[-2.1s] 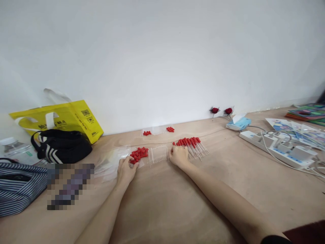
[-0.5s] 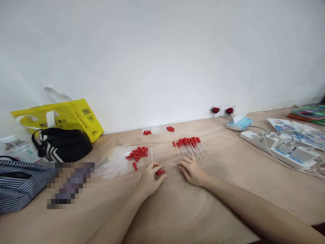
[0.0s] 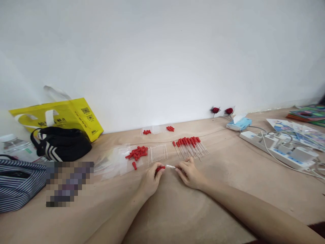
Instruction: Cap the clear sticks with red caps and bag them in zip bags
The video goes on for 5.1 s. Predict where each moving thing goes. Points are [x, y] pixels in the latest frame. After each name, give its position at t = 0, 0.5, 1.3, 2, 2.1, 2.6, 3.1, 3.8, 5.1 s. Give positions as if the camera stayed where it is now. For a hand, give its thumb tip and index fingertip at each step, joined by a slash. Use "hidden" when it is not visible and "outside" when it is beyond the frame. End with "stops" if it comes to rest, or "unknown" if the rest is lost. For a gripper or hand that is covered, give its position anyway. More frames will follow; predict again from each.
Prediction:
red rubber cap: [160, 168] [160, 170] [163, 177] [162, 173] [166, 157] [175, 143] hidden hidden hidden
clear glass stick: [172, 167] [171, 170] [172, 175] [169, 174] [173, 161] hidden hidden hidden hidden
red rubber cap: [134, 165] [134, 165] [134, 165] [134, 165] [134, 165] [133, 164] [144, 162] [157, 174] [162, 177]
clear glass stick: hidden hidden hidden hidden hidden hidden [165, 151] [176, 155] [172, 175]
left hand: [162, 169]/[164, 170] [164, 170]/[165, 171] [168, 177]/[170, 180] [165, 174]/[166, 171] [158, 167]/[157, 162] [138, 162]/[135, 164] [146, 164]/[147, 157] [160, 176]/[163, 170] [165, 177]/[168, 179]
right hand: [178, 170]/[176, 171] [176, 173]/[175, 175] [177, 174]/[177, 177] [174, 175]/[173, 176] [176, 164]/[172, 161] [178, 148]/[179, 147] [168, 151]/[169, 149] [187, 162]/[179, 159] [177, 175]/[177, 179]

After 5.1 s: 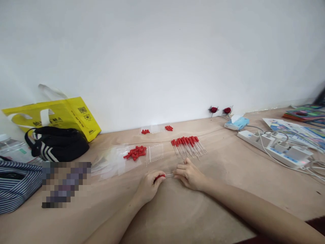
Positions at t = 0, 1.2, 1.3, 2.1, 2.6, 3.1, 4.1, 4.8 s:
red rubber cap: [160, 177] [159, 170] [165, 154] [176, 142] hidden hidden hidden hidden
clear glass stick: [170, 175] [167, 172] [172, 159] [178, 149] hidden hidden hidden hidden
red rubber cap: hidden hidden hidden [136, 156] [138, 154] [141, 152] [160, 173] [158, 173]
clear glass stick: hidden hidden hidden hidden [163, 151] [162, 150] [172, 170] [169, 173]
left hand: [164, 177]/[167, 179] [160, 172]/[162, 164] [154, 167]/[152, 155] [139, 156]/[139, 153] [141, 154]/[142, 154] [143, 152]/[144, 151] [162, 173]/[165, 173] [161, 173]/[164, 174]
right hand: [175, 175]/[175, 179] [172, 173]/[169, 172] [175, 161]/[171, 158] [178, 147]/[180, 147] [165, 151]/[167, 153] [162, 151]/[164, 153] [178, 172]/[177, 173] [176, 176]/[174, 178]

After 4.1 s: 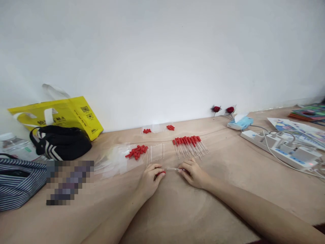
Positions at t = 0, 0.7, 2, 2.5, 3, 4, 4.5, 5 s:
red rubber cap: [161, 172] [160, 173] [163, 174] [172, 144] hidden hidden hidden hidden
clear glass stick: [173, 169] [170, 173] [170, 175] [174, 150] hidden hidden hidden hidden
red rubber cap: hidden hidden hidden hidden [140, 157] [140, 151] [159, 173] [162, 171]
clear glass stick: hidden hidden hidden hidden [164, 152] [179, 160] [177, 165] [172, 170]
left hand: [163, 173]/[166, 173] [163, 173]/[165, 173] [163, 174]/[168, 172] [145, 164]/[143, 160] [143, 157]/[142, 159] [143, 151]/[143, 151] [159, 175]/[161, 171] [164, 172]/[167, 173]
right hand: [180, 172]/[179, 173] [177, 176]/[175, 178] [175, 177]/[173, 179] [174, 150]/[174, 147] [167, 150]/[169, 151] [186, 163]/[185, 166] [183, 167]/[180, 169] [180, 171]/[178, 173]

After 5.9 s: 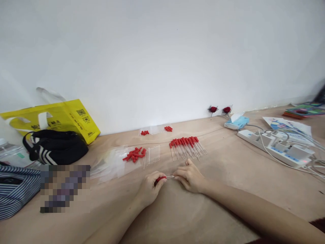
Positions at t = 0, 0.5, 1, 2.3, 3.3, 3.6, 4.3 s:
red rubber cap: [160, 179] [161, 181] [164, 157] hidden hidden hidden hidden
clear glass stick: [171, 177] [170, 179] [171, 161] hidden hidden hidden hidden
red rubber cap: hidden hidden hidden [142, 159] [154, 172] [156, 173] [158, 181]
clear glass stick: hidden hidden hidden [159, 154] [172, 171] [168, 172] [169, 178]
left hand: [164, 179]/[166, 182] [166, 180]/[168, 184] [153, 169]/[152, 158] [143, 162]/[143, 159] [156, 173]/[157, 174] [158, 175]/[160, 175] [163, 180]/[165, 183]
right hand: [176, 177]/[175, 180] [174, 178]/[173, 181] [174, 163]/[170, 162] [158, 154]/[162, 156] [182, 172]/[174, 170] [179, 175]/[169, 171] [177, 177]/[173, 179]

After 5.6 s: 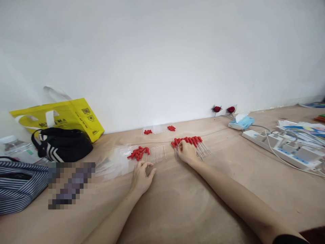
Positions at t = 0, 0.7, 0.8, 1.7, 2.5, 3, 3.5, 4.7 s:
clear glass stick: hidden [163, 153] [162, 153] [180, 162] [178, 163] [174, 170] [171, 174] [171, 174]
left hand: [153, 169]/[152, 166] [151, 150]/[146, 154] [151, 150]/[147, 154] [162, 176]/[159, 175] [160, 174]/[162, 172] [163, 173]/[167, 172] [165, 172]/[168, 174] [167, 176]/[168, 176]
right hand: [180, 147]/[180, 147] [165, 151]/[167, 153] [164, 150]/[167, 152] [186, 167]/[182, 166] [186, 166]/[181, 167] [181, 173]/[173, 170] [178, 178]/[171, 176] [178, 177]/[170, 174]

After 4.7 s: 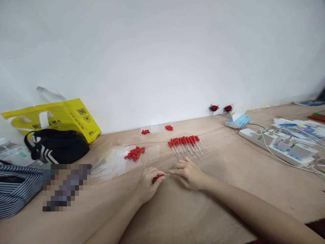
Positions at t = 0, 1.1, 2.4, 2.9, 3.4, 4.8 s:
red rubber cap: [159, 176] [170, 144] hidden hidden hidden hidden
red rubber cap: hidden [134, 157] [152, 175] [160, 170] [159, 172] [161, 176]
left hand: [164, 176]/[165, 176] [138, 159]/[136, 159] [157, 173]/[159, 173] [162, 172]/[164, 171] [163, 171]/[164, 173] [164, 175]/[166, 178]
right hand: [175, 177]/[168, 174] [171, 150]/[172, 152] [182, 170]/[173, 167] [178, 168]/[177, 170] [177, 170]/[177, 174] [172, 171]/[173, 174]

